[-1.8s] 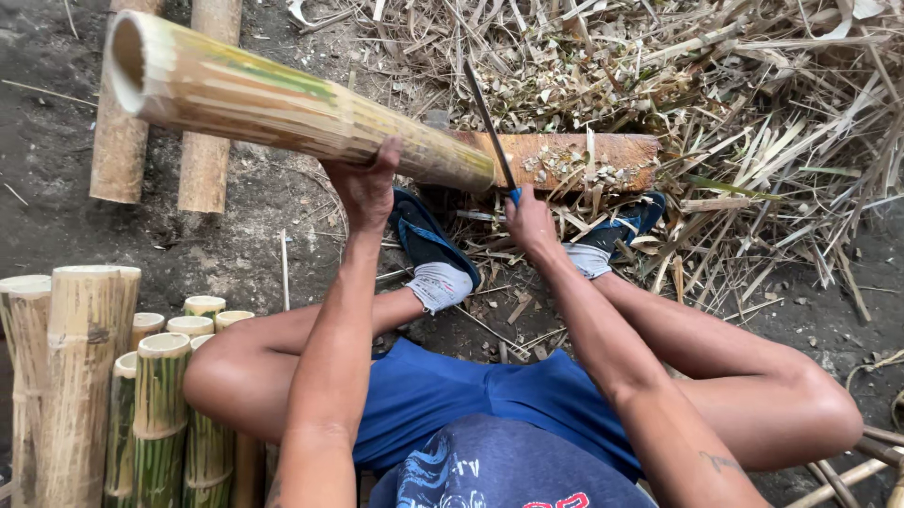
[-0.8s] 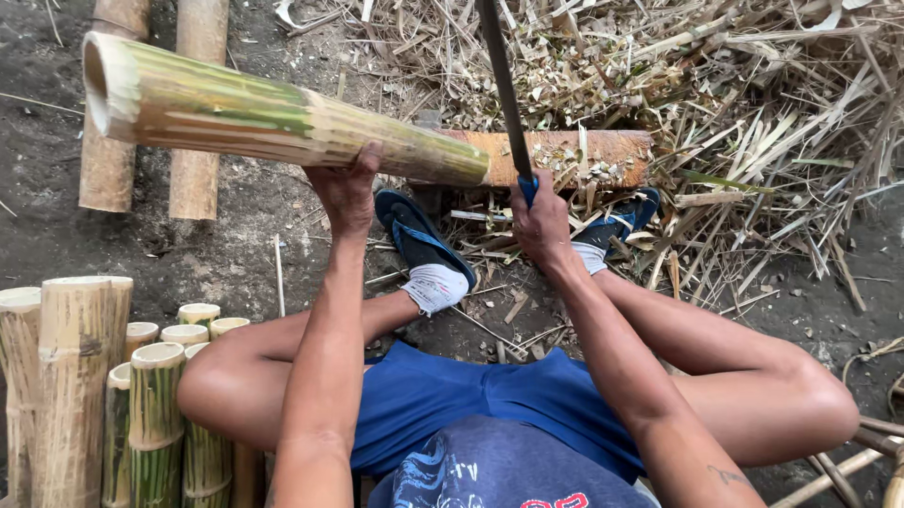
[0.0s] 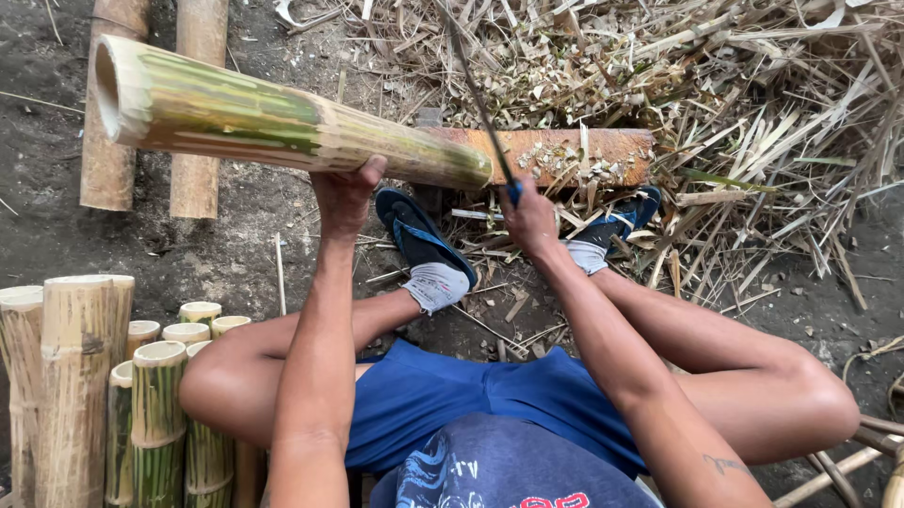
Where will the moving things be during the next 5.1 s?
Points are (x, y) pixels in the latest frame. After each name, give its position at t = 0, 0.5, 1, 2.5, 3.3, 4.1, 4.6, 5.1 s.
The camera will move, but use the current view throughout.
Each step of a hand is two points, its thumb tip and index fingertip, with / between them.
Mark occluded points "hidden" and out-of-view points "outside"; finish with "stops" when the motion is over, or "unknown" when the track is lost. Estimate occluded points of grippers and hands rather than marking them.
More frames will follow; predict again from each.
shaved green-streaked bamboo tube: (294, 128) (305, 131) (227, 139) (105, 476) stops
machete with blue handle: (483, 110) (493, 98) (484, 130) (214, 253) (309, 189) (485, 123) (615, 120) (612, 100)
dry tan bamboo tube: (196, 162) (196, 162) (196, 162) (196, 162) (245, 101) (326, 93) (468, 185) (511, 186)
left hand: (380, 166)/(353, 129) (381, 177)/(362, 138) (322, 161)/(270, 116) (240, 272)/(213, 252) (286, 223)/(237, 190) (286, 68)/outside (468, 189)/(372, 87) (520, 165)/(438, 118)
right hand: (507, 194)/(517, 189) (513, 195)/(522, 195) (505, 202)/(523, 198) (295, 290)/(314, 276) (352, 237)/(369, 230) (505, 231)/(519, 216) (593, 261)/(615, 227) (584, 221)/(600, 196)

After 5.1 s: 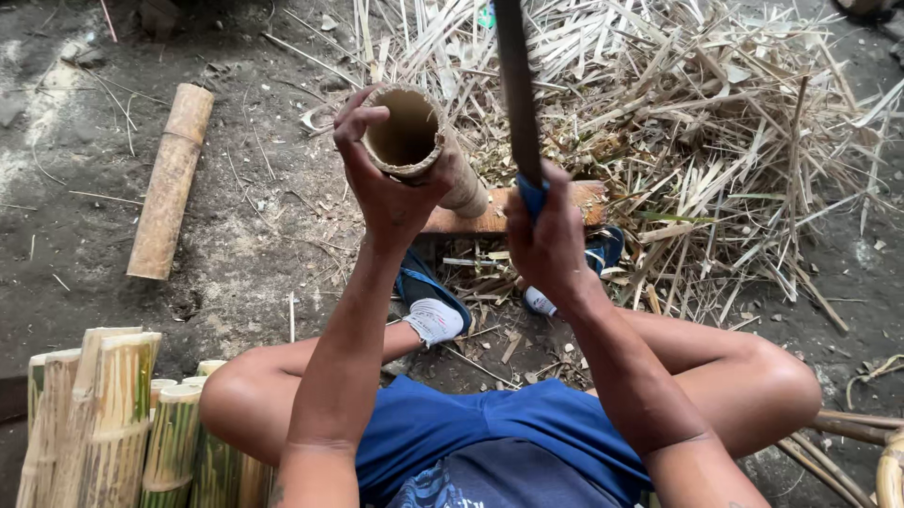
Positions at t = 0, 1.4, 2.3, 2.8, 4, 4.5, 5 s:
machete with blue handle: (520, 106) (503, 209) (458, 127) (432, 149) (521, 95) (474, 175) (492, 192)
dry tan bamboo tube: (441, 164) (417, 172) (431, 177) (439, 170) (495, 197) (409, 186) (429, 202)
left hand: (448, 150)/(377, 115) (406, 176)/(315, 139) (416, 192)/(340, 140) (417, 179)/(328, 117) (553, 283)/(486, 211) (386, 184)/(286, 137) (417, 209)/(328, 155)
right hand: (519, 204)/(529, 184) (509, 247)/(523, 236) (493, 234)/(506, 215) (491, 234)/(498, 222) (516, 232)/(519, 217) (503, 254)/(511, 227) (497, 248)/(507, 242)

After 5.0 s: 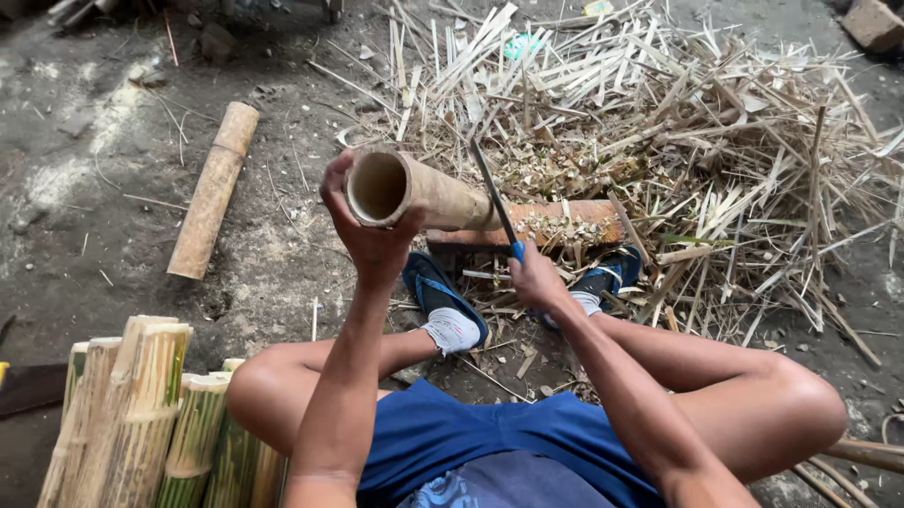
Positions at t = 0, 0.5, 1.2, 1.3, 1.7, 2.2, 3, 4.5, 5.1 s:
machete with blue handle: (496, 199) (472, 165) (495, 195) (468, 164) (488, 184) (457, 159) (495, 179) (492, 178) (456, 191)
dry tan bamboo tube: (434, 198) (429, 181) (430, 181) (442, 186) (432, 192) (431, 198) (438, 192) (446, 192) (463, 188)
left hand: (422, 203)/(343, 155) (425, 181)/(347, 168) (431, 206)/(337, 138) (440, 209)/(364, 140) (420, 219)/(369, 159) (411, 223)/(373, 157) (426, 212)/(388, 153) (434, 220)/(404, 169) (449, 212)/(424, 170)
right hand: (501, 252)/(510, 247) (493, 241)/(502, 232) (511, 256)/(522, 246) (503, 254)/(510, 233) (497, 241)/(510, 232) (491, 238)/(499, 228) (507, 243)/(514, 239) (502, 245)/(510, 238) (487, 239)/(496, 226)

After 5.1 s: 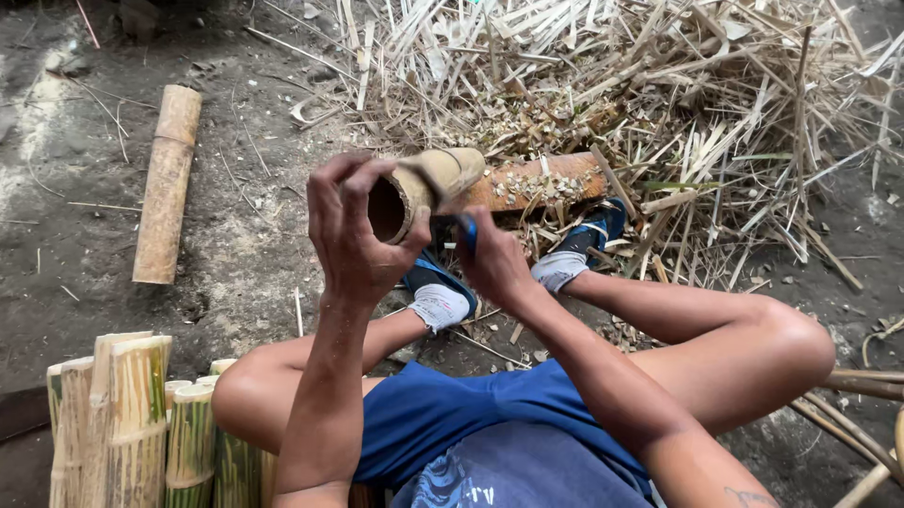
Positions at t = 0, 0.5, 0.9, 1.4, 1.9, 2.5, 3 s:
machete with blue handle: (431, 186) (455, 184) (448, 211) (515, 212) (441, 192) (454, 184) (431, 151)
dry tan bamboo tube: (427, 183) (429, 189) (431, 200) (422, 212) (434, 192) (416, 186) (398, 192)
left hand: (416, 209)/(382, 169) (413, 227)/(389, 186) (421, 238)/(403, 203) (409, 246)/(380, 203) (423, 213)/(397, 177) (406, 206)/(376, 176) (375, 198)/(331, 175)
right hand: (466, 231)/(475, 218) (479, 234)/(483, 221) (486, 239)/(489, 227) (527, 256)/(535, 247) (481, 247)/(482, 223) (478, 235)/(483, 221) (471, 241)/(480, 230)

